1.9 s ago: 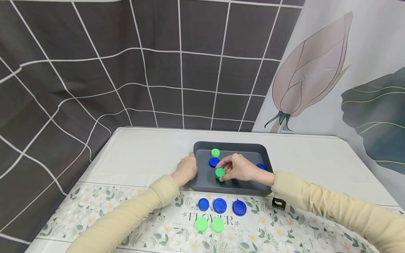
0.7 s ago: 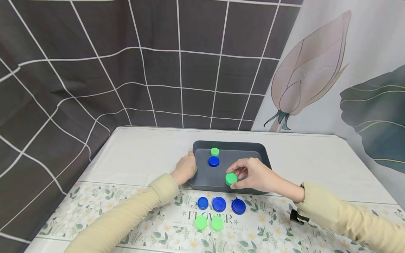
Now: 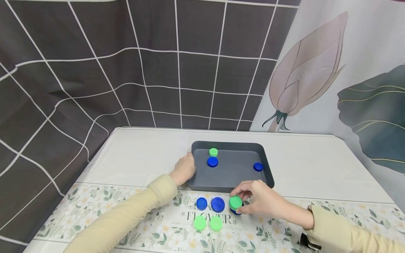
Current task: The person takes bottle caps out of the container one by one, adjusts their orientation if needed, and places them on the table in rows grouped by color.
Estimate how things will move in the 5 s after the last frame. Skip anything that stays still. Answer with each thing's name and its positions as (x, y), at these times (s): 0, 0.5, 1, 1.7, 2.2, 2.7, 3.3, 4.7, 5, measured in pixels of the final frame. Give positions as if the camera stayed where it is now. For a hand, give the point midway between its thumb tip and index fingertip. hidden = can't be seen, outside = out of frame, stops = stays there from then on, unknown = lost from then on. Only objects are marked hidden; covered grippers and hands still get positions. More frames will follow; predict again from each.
darker green bottle cap: (235, 202) (235, 217) (236, 224) stops
right hand: (235, 206) (235, 221) (237, 230) (235, 231) (235, 232) (235, 230) (238, 209) (250, 179) (253, 176)

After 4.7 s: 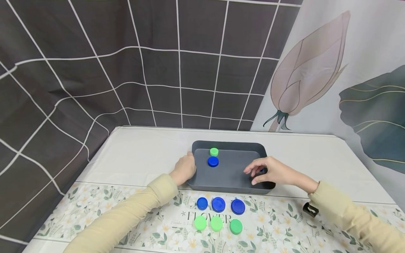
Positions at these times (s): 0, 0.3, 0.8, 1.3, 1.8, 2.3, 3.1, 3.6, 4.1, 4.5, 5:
small blue bottle cap: (261, 169) (261, 169) (261, 169) (258, 166) (258, 166) (258, 166) (256, 166) (255, 166) (255, 170) (256, 182) (258, 201)
right hand: (251, 179) (254, 176) (255, 170) (257, 168) (259, 171) (260, 171) (257, 170) (254, 169) (255, 173) (255, 187) (257, 208)

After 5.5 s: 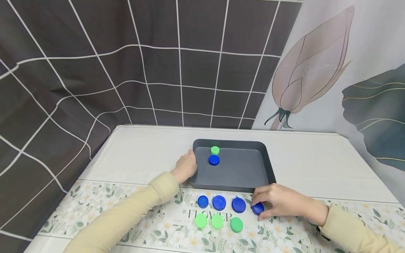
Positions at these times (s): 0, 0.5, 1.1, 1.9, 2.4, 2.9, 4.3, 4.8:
right hand: (257, 215) (258, 217) (257, 217) (256, 205) (259, 178) (253, 159) (226, 133) (220, 137)

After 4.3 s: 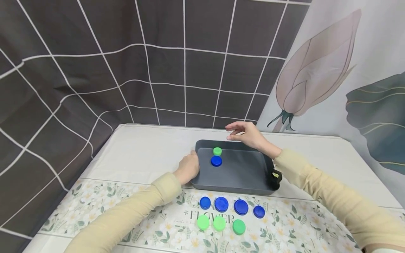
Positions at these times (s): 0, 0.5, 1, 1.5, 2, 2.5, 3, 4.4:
light green bottle cap: (218, 151) (218, 151) (218, 151) (217, 152) (217, 152) (215, 153) (216, 153) (227, 150)
right hand: (229, 134) (224, 138) (220, 147) (218, 151) (218, 152) (218, 154) (218, 154) (229, 153)

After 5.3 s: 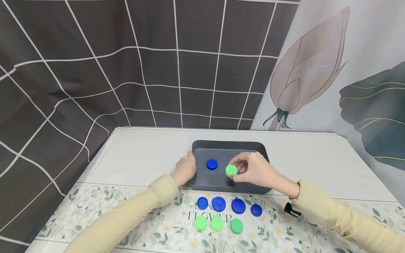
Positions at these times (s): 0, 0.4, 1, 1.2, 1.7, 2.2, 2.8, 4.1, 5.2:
light green bottle cap: (231, 170) (238, 181) (248, 201) (250, 207) (254, 223) (256, 225) stops
right hand: (234, 173) (241, 183) (251, 204) (252, 211) (255, 227) (255, 230) (256, 232) (255, 218) (245, 177)

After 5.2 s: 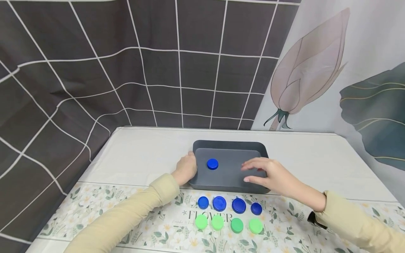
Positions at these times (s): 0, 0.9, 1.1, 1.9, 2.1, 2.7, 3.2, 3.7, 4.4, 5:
blue bottle cap: (213, 164) (213, 164) (213, 164) (213, 164) (213, 164) (213, 164) (213, 164) (212, 165) (217, 159) (228, 164)
right hand: (246, 176) (228, 158) (225, 157) (216, 154) (215, 155) (215, 161) (214, 166) (214, 166) (218, 161) (230, 166)

